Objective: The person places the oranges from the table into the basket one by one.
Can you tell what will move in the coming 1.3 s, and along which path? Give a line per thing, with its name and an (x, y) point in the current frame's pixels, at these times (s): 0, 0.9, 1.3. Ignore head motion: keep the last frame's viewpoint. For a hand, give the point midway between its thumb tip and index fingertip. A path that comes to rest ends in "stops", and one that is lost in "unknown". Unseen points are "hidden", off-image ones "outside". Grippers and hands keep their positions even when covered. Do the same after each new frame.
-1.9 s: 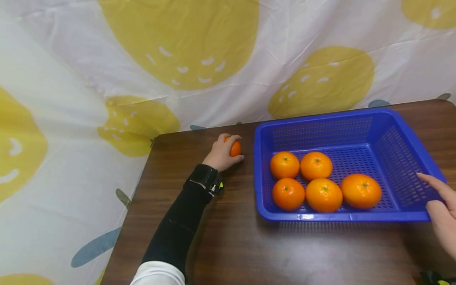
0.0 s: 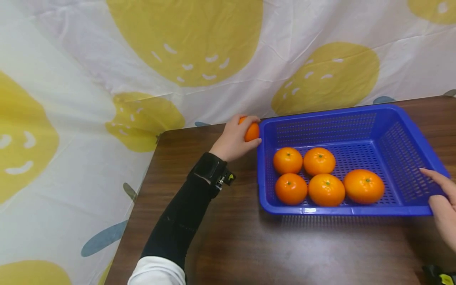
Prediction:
small dark orange: (248, 129) (286, 119) (311, 121)
left hand: (255, 132) (291, 124) (313, 126)

